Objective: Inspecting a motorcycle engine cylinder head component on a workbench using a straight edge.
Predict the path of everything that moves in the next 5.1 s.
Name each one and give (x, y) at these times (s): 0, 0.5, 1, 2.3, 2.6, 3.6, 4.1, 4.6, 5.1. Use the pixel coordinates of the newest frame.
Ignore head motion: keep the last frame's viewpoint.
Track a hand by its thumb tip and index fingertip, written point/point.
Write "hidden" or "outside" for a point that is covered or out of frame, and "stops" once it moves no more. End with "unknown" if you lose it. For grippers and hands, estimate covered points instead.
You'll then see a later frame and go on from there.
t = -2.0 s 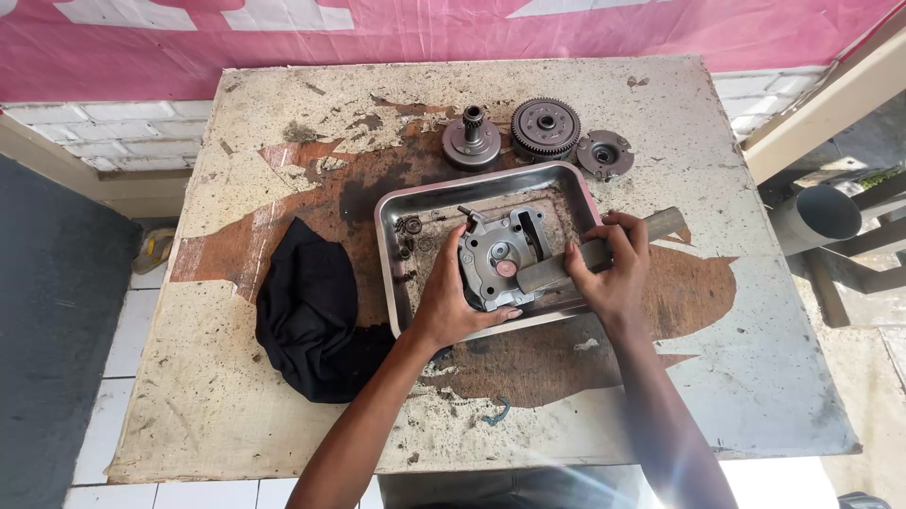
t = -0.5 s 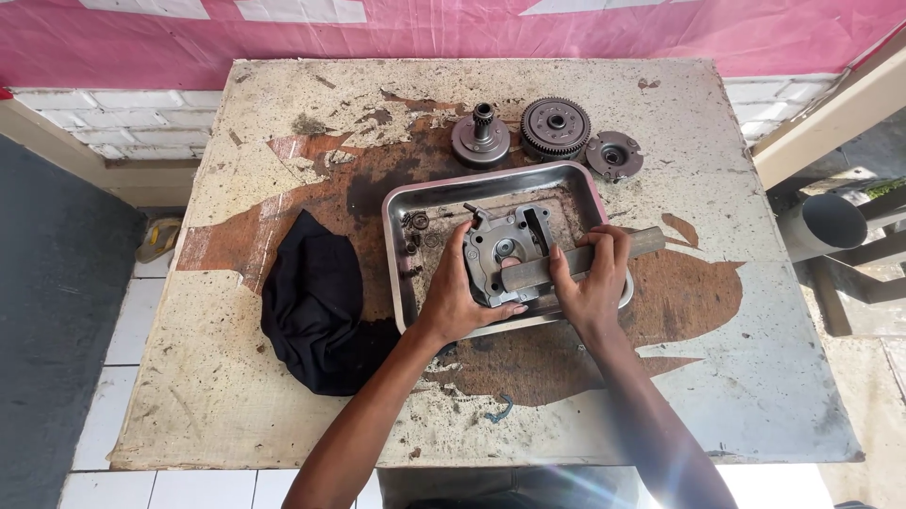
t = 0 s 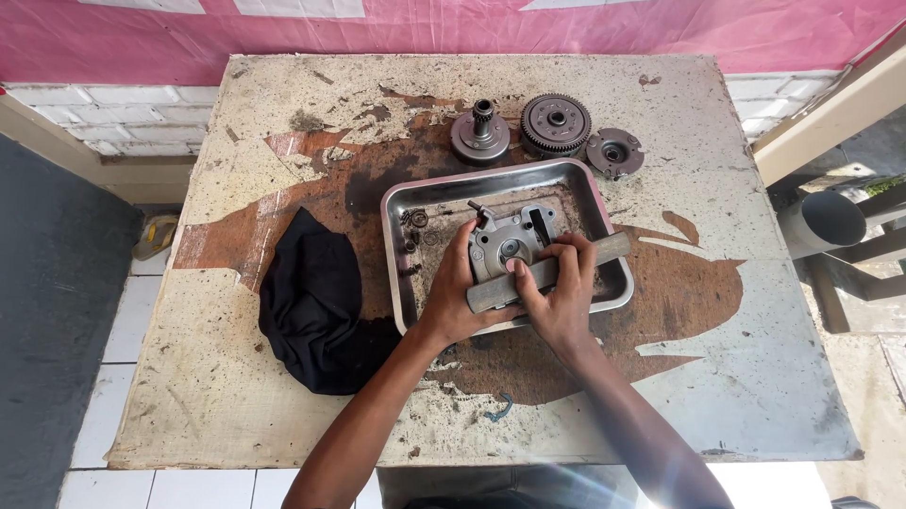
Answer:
flat grey straight edge bar: (549, 271) (580, 256) (579, 263) (555, 276) (583, 260) (582, 264) (589, 261) (582, 265) (602, 255)
right hand: (515, 265)/(542, 261) (551, 248)/(576, 245) (547, 252)/(571, 249) (527, 269)/(547, 264) (557, 253)/(576, 250) (552, 255)/(574, 251) (557, 251)/(581, 249) (554, 254)/(576, 253) (573, 243)/(594, 245)

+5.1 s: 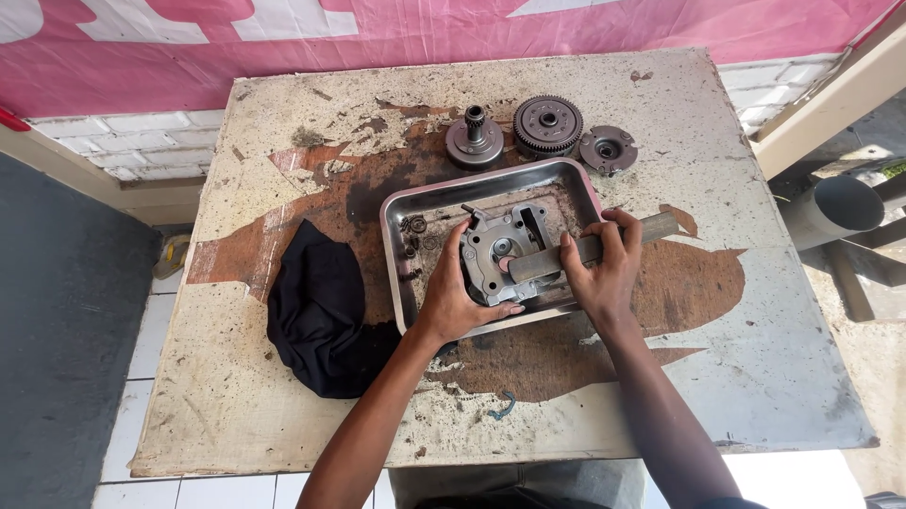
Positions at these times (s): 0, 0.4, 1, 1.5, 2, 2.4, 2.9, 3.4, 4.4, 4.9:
flat grey straight edge bar: (593, 247) (568, 261) (587, 252) (575, 254) (584, 252) (572, 258) (592, 252) (572, 260) (565, 262) (572, 259)
right hand: (564, 238)/(585, 239) (536, 252)/(561, 253) (559, 243)/(579, 242) (548, 246)/(568, 245) (554, 245)/(575, 243) (547, 250)/(571, 245) (565, 244)/(584, 240) (544, 254)/(566, 249) (536, 257)/(558, 253) (547, 255)/(566, 250)

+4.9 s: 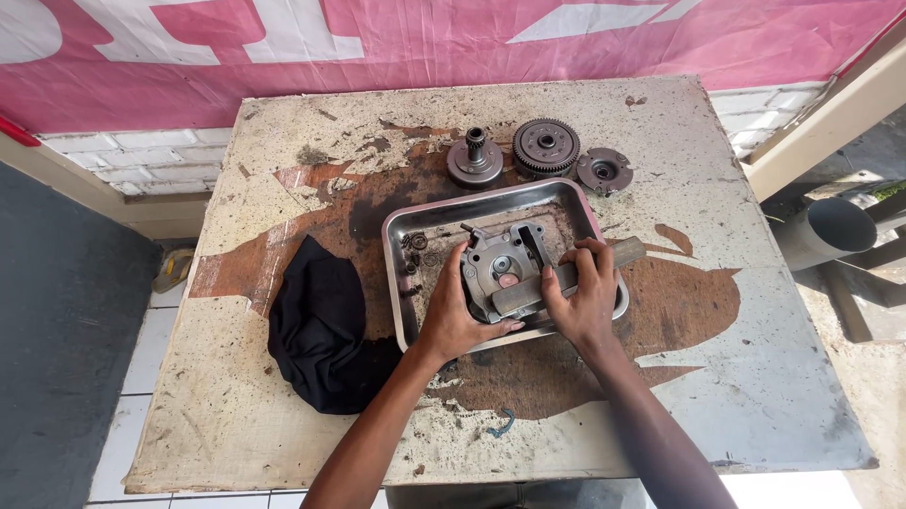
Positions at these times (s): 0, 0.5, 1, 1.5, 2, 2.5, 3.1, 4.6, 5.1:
flat grey straight edge bar: (569, 276) (579, 272) (556, 281) (583, 271) (552, 282) (588, 269) (559, 283) (581, 273) (569, 279)
right hand: (545, 272)/(563, 267) (551, 266)/(570, 263) (526, 281)/(549, 271) (552, 267)/(574, 260) (519, 282)/(540, 269) (556, 262)/(579, 254) (525, 280)/(552, 270) (557, 267)/(574, 262) (546, 273)/(563, 270)

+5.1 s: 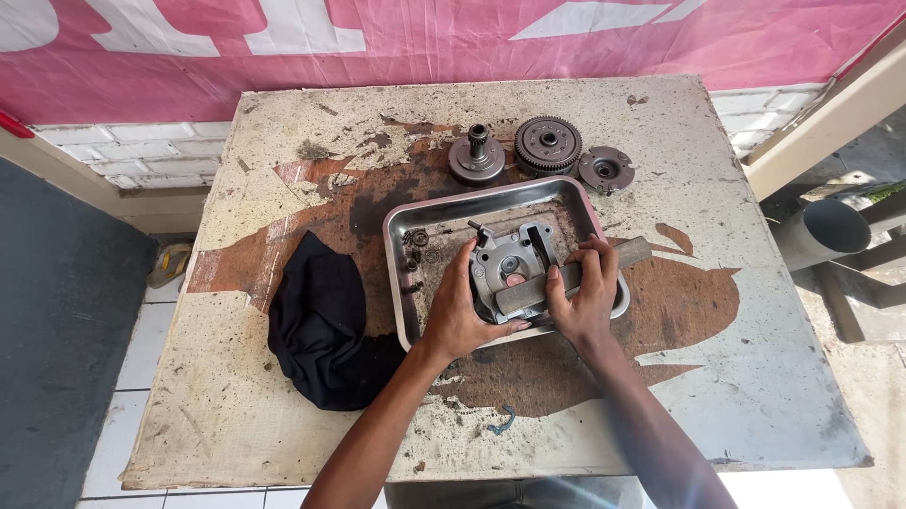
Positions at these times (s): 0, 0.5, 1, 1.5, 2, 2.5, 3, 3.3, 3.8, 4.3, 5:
flat grey straight edge bar: (573, 276) (571, 275) (596, 264) (578, 271) (573, 272) (579, 271) (564, 274) (591, 262) (564, 280) (583, 267) (556, 283)
right hand: (550, 270)/(567, 266) (550, 267)/(566, 264) (575, 257)/(588, 257) (557, 264)/(571, 261) (550, 268)/(568, 262) (552, 266)/(569, 261) (537, 272)/(552, 254) (564, 256)/(582, 245) (533, 278)/(557, 266) (561, 263)/(578, 254) (531, 282)/(553, 274)

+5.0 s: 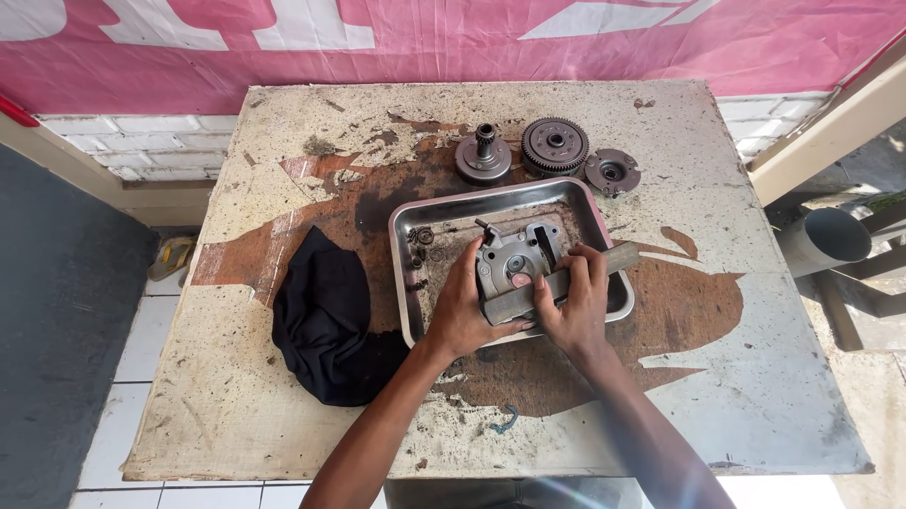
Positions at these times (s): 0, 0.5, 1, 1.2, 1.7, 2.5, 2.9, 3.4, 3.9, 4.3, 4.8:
flat grey straight edge bar: (561, 283) (589, 269) (586, 272) (566, 279) (581, 272) (573, 276) (558, 284) (589, 271) (561, 284) (589, 270) (577, 278)
right hand: (536, 281)/(557, 273) (568, 264)/(585, 259) (562, 268)/(581, 263) (539, 273)/(561, 268) (558, 267)/(577, 262) (547, 271)/(568, 265) (531, 279)/(553, 274) (569, 266)/(583, 262) (536, 281)/(556, 274) (567, 266)/(585, 260) (545, 273)/(569, 263)

